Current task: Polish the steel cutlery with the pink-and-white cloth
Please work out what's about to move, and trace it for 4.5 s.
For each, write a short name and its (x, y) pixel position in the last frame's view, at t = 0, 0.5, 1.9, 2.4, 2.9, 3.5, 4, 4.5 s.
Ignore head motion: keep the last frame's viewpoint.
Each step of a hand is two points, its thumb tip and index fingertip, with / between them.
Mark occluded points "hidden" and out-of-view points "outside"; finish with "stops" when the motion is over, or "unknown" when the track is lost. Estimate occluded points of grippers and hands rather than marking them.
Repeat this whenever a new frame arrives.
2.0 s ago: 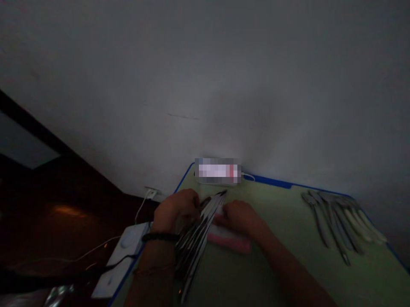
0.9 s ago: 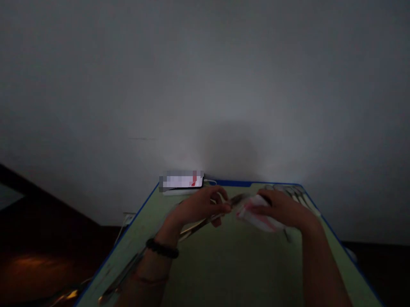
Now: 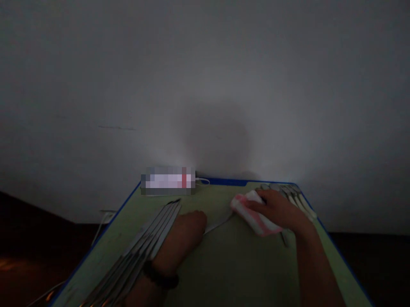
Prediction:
pink-and-white striped cloth: (255, 215) (251, 176) (272, 180) (268, 183) (266, 185) (239, 185) (242, 177) (256, 176)
steel table knife: (210, 229) (198, 215) (192, 203) (192, 201) (196, 197) (219, 191) (235, 215) (241, 205)
left hand: (198, 233)/(202, 227) (196, 222)/(197, 225) (192, 206)/(186, 209) (193, 202)/(188, 207) (197, 200)/(192, 212) (220, 193)/(222, 209) (241, 216)/(235, 238) (239, 212)/(235, 226)
right hand: (248, 202)/(254, 208) (274, 170)/(263, 168) (285, 167)/(271, 164) (282, 167)/(273, 165) (282, 168)/(274, 167) (273, 169)/(252, 166) (259, 172)/(248, 174) (279, 168)/(258, 164)

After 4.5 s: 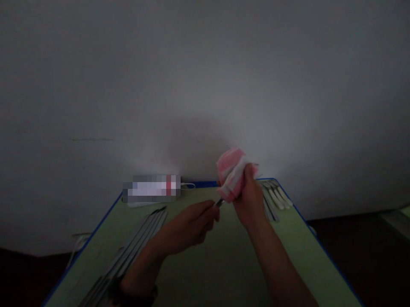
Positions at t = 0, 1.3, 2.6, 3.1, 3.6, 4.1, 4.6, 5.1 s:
pink-and-white striped cloth: (233, 174) (226, 177) (266, 163) (218, 182) (214, 209) (224, 197) (219, 199) (212, 210)
steel table knife: (222, 200) (232, 189) (250, 202) (228, 183) (220, 231) (213, 234) (213, 229) (208, 242)
left hand: (219, 207)/(218, 221) (229, 214)/(229, 226) (225, 232)/(234, 237) (221, 204)/(219, 221) (220, 244)/(219, 260) (202, 249)/(213, 255) (202, 255)/(207, 266) (200, 257)/(207, 264)
right hand: (251, 164)/(235, 164) (244, 166)/(233, 177) (283, 157)/(264, 160) (233, 174)/(223, 187) (226, 199)/(218, 207) (236, 189)/(226, 187) (233, 191)/(222, 191) (223, 203)/(219, 215)

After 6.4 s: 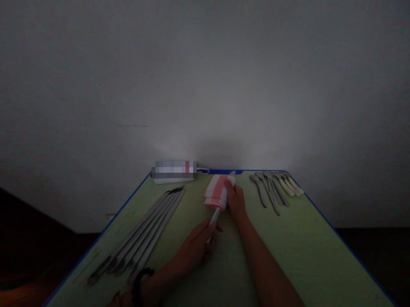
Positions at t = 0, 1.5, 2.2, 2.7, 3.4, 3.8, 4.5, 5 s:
pink-and-white striped cloth: (218, 192) (220, 181) (210, 195) (222, 185) (237, 182) (227, 184) (217, 190) (244, 183)
steel table knife: (217, 212) (222, 203) (215, 209) (222, 207) (227, 211) (226, 208) (221, 209) (234, 209)
left hand: (215, 223)/(219, 230) (220, 220)/(225, 226) (219, 222)/(223, 227) (222, 224)/(228, 229) (220, 220)/(230, 225) (225, 227)/(229, 231) (222, 222)/(226, 229) (223, 227)/(228, 239)
right hand: (227, 181)/(224, 192) (231, 174)/(224, 180) (220, 184)/(217, 192) (231, 178)/(226, 181) (246, 176)/(237, 175) (236, 178)/(230, 179) (228, 180)/(222, 183) (249, 178)/(244, 179)

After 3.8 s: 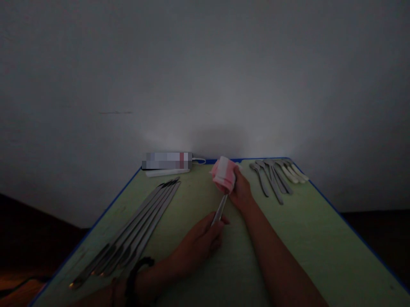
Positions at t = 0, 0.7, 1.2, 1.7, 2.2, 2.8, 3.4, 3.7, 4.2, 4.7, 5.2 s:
pink-and-white striped cloth: (224, 175) (213, 182) (243, 173) (220, 180) (221, 178) (221, 177) (208, 193) (211, 189) (229, 172) (209, 188) (215, 182)
steel table knife: (224, 200) (218, 202) (232, 202) (218, 202) (222, 202) (224, 202) (219, 193) (220, 191) (227, 202) (217, 197) (219, 204)
left hand: (222, 222)/(227, 225) (219, 216)/(224, 223) (221, 221)/(226, 234) (222, 219)/(219, 224) (222, 219)/(224, 223) (223, 222)/(229, 222) (219, 212)/(222, 221) (218, 209)/(220, 220) (225, 225)/(228, 239) (218, 209)/(220, 221) (216, 215)/(223, 227)
right hand: (234, 167)/(228, 169) (225, 171)/(219, 174) (249, 167)/(243, 168) (227, 170)/(220, 175) (231, 168)/(222, 173) (230, 167)/(221, 169) (211, 203)/(207, 196) (213, 191)/(208, 191) (230, 168)/(223, 169) (210, 198)/(207, 192) (221, 178)/(214, 182)

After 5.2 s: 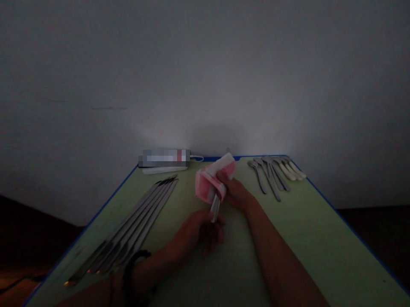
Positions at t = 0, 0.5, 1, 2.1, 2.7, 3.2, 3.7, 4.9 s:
pink-and-white striped cloth: (213, 179) (212, 180) (218, 176) (228, 168) (212, 180) (221, 170) (216, 173) (235, 167)
steel table knife: (217, 200) (216, 198) (222, 206) (220, 184) (215, 201) (214, 196) (213, 198) (229, 196)
left hand: (214, 212)/(221, 223) (219, 209)/(216, 215) (223, 234)/(222, 240) (218, 215)/(223, 212) (218, 215)/(222, 214) (216, 213)/(221, 210) (217, 213)/(221, 210) (222, 218)/(229, 225)
right hand: (219, 175)/(212, 179) (215, 178)/(212, 180) (228, 164)/(219, 169) (237, 162)/(228, 159) (213, 184)/(209, 178) (231, 166)/(221, 162) (221, 172)/(218, 172) (242, 162)/(237, 161)

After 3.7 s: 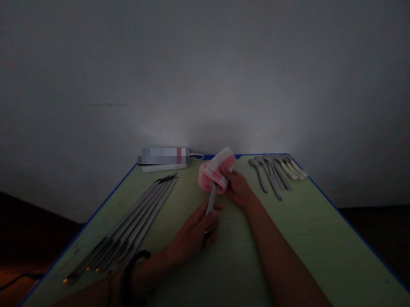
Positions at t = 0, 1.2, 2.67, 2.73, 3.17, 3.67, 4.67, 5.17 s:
pink-and-white striped cloth: (216, 171) (235, 165) (210, 175) (213, 175) (212, 174) (212, 178) (216, 177) (215, 177)
steel table knife: (213, 196) (229, 195) (213, 200) (216, 199) (219, 200) stops
left hand: (217, 212)/(221, 208) (222, 216)/(229, 224) (213, 207)/(221, 210) (216, 212)/(224, 211) (228, 236)/(232, 215) (220, 223)/(227, 218) (225, 231)/(229, 231) (221, 225)/(227, 229)
right hand: (222, 170)/(219, 170) (243, 160)/(238, 159) (218, 171)/(214, 174) (220, 168)/(216, 173) (222, 169)/(218, 175) (226, 168)/(219, 172) stops

